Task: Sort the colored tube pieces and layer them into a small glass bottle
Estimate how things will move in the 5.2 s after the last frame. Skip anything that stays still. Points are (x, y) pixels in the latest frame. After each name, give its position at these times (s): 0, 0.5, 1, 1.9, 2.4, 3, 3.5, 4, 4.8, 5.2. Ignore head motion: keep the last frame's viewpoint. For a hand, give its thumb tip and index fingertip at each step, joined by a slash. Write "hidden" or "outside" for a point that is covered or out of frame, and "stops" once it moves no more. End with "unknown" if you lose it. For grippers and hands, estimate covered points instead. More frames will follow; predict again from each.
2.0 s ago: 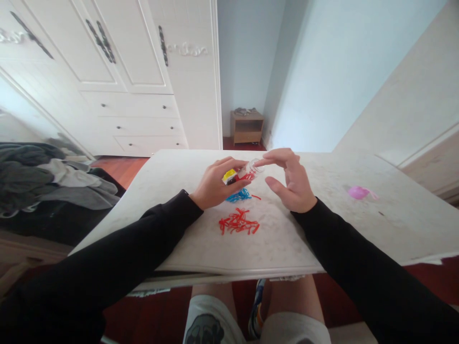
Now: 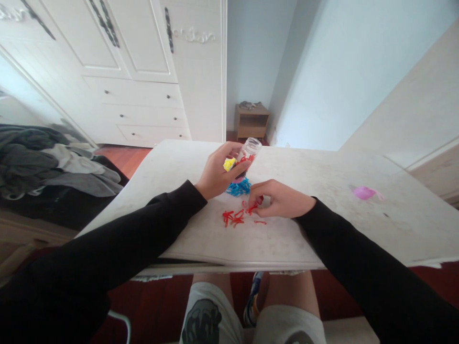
small clear glass bottle: (246, 159) (245, 159) (247, 169) (249, 172) (250, 169) (249, 169) (250, 170) (250, 172) (250, 161) (244, 156)
bunch of red tube pieces: (254, 205) (277, 177) (268, 166) (262, 171) (262, 169) (260, 169) hidden hidden hidden hidden
left hand: (248, 162)/(246, 152) (248, 164)/(251, 152) (252, 174)/(256, 162) (254, 178)/(258, 164) (255, 175)/(257, 161) (254, 175)/(256, 162) (257, 180)/(261, 165) (257, 181)/(261, 166) (253, 167)/(253, 155) (245, 157)/(243, 149)
right hand: (257, 211)/(254, 214) (271, 177)/(274, 177) (264, 169)/(266, 168) (265, 169)/(268, 170) (273, 159)/(272, 160) (267, 165)/(268, 169) (264, 173)/(258, 181) (261, 177)/(253, 183) (277, 163)/(277, 158) (251, 204)/(248, 206)

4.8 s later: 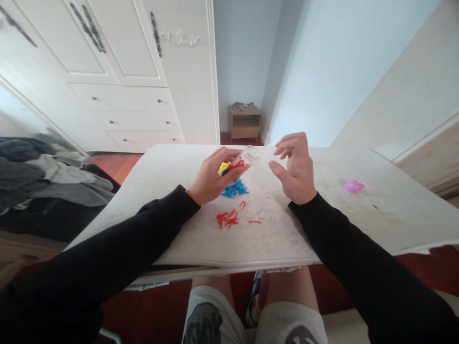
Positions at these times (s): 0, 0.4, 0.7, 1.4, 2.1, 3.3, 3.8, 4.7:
few red tube pieces: (243, 205) (243, 205) (251, 208) (251, 191) (257, 163) hidden hidden hidden
small bunch of red tube pieces: (232, 218) (232, 218) (232, 218) (232, 218) (232, 218) (241, 197) (253, 164) (247, 170)
left hand: (244, 168)/(244, 156) (236, 158)/(234, 151) (237, 161)/(236, 153) (241, 166)/(239, 155) (245, 175)/(246, 162) (237, 163)/(236, 151) (244, 174)/(246, 161) (248, 177)/(249, 164)
right hand: (266, 163)/(266, 158) (244, 205)/(241, 206) (252, 209)/(253, 212) (254, 193)/(255, 194) (259, 164)/(260, 165) (240, 197)/(242, 199) (254, 164)/(257, 166) (257, 167)/(250, 176)

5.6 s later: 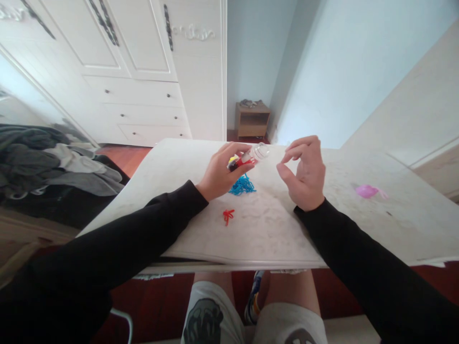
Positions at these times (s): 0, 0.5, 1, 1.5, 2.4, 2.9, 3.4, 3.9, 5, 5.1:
small clear glass bottle: (250, 158) (246, 154) (243, 157) (245, 164) (248, 166) (246, 169) (248, 166) (248, 167) (232, 145) (226, 143)
small cluster of red tube pieces: (228, 216) (227, 219) (271, 156) (262, 162) hidden hidden hidden hidden hidden hidden
left hand: (252, 165)/(251, 152) (247, 159)/(245, 148) (248, 165)/(248, 153) (251, 172)/(254, 158) (256, 173)/(256, 159) (257, 176)/(259, 164) (256, 171)/(256, 158) (258, 174)/(257, 161) (232, 142)/(227, 132) (226, 138)/(220, 129)
right hand: (273, 167)/(273, 168) (228, 218)/(228, 221) (271, 158)/(272, 162) (263, 162)/(261, 165) (267, 162)/(261, 166) (255, 175)/(249, 176) (261, 168)/(259, 167) (258, 172)/(254, 169) (262, 172)/(264, 163) (254, 180)/(255, 172)

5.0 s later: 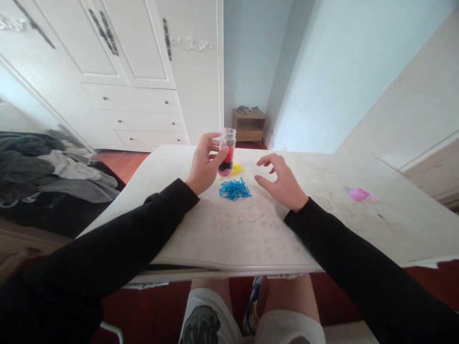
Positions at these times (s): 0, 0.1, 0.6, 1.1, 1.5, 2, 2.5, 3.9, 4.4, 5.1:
small clear glass bottle: (227, 151) (222, 149) (215, 145) (218, 144) (225, 153) (229, 163) (232, 170) stops
bunch of blue tube pieces: (237, 190) (237, 190) (231, 189) (232, 180) (238, 172) (249, 163) (241, 167) stops
left hand: (227, 148)/(223, 138) (222, 144)/(216, 136) (218, 145)/(213, 137) (222, 148)/(220, 141) (230, 157)/(230, 148) (234, 168)/(237, 157) (238, 176)/(243, 166) (240, 177)/(243, 166) (240, 177)/(244, 165) (242, 176)/(247, 163)
right hand: (257, 177)/(258, 168) (250, 185)/(250, 176) (232, 193)/(233, 190) (241, 182)/(243, 179) (245, 177)/(250, 173) (256, 165)/(262, 163) (248, 170)/(256, 169) (253, 167)/(253, 168) (257, 167)/(255, 165) (249, 179)/(250, 162)

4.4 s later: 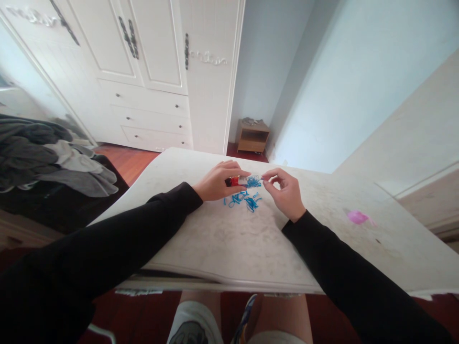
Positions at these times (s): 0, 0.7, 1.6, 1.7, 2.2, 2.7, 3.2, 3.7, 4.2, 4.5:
small clear glass bottle: (240, 182) (241, 181) (243, 182) (244, 183) (246, 185) (247, 185) (247, 184) (244, 173) (245, 174) (240, 172)
small bunch of blue tube pieces: (251, 204) (251, 204) (251, 204) (251, 204) (251, 204) (251, 204) (251, 204) (253, 203) (252, 201) (257, 192)
left hand: (247, 189)/(251, 177) (250, 188)/(255, 177) (250, 191)/(256, 179) (251, 194)/(258, 181) (253, 192)/(259, 181) (253, 194)/(260, 181) (254, 191)/(259, 178) (246, 178)/(247, 166) (247, 180)/(248, 168) (243, 177)/(245, 165)
right hand: (264, 181)/(263, 179) (257, 192)/(259, 176) (256, 189)/(246, 192) (254, 192)/(245, 194) (258, 189)/(249, 192) (257, 191)/(248, 198) (261, 188)/(255, 189) (251, 215)/(252, 199) (254, 205)/(252, 204) (259, 193)/(257, 194)

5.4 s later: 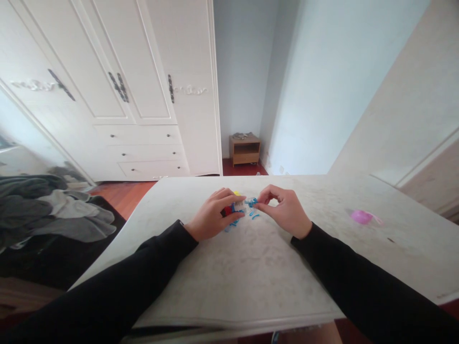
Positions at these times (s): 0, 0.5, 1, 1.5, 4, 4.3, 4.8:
small clear glass bottle: (236, 207) (237, 205) (238, 207) (240, 216) hidden (218, 183) (214, 211)
single blue tube piece: (255, 216) (255, 216) (255, 216) hidden (259, 209) (258, 193) (259, 214)
left hand: (244, 213)/(246, 201) (243, 212)/(245, 198) (244, 214)/(246, 199) (249, 223)/(254, 207) unknown
right hand: (250, 204)/(258, 205) (259, 199)/(256, 204) (259, 201)/(253, 208) (247, 220)/(242, 225) (259, 208)/(260, 215) (259, 197)/(258, 199) (256, 208)/(258, 208)

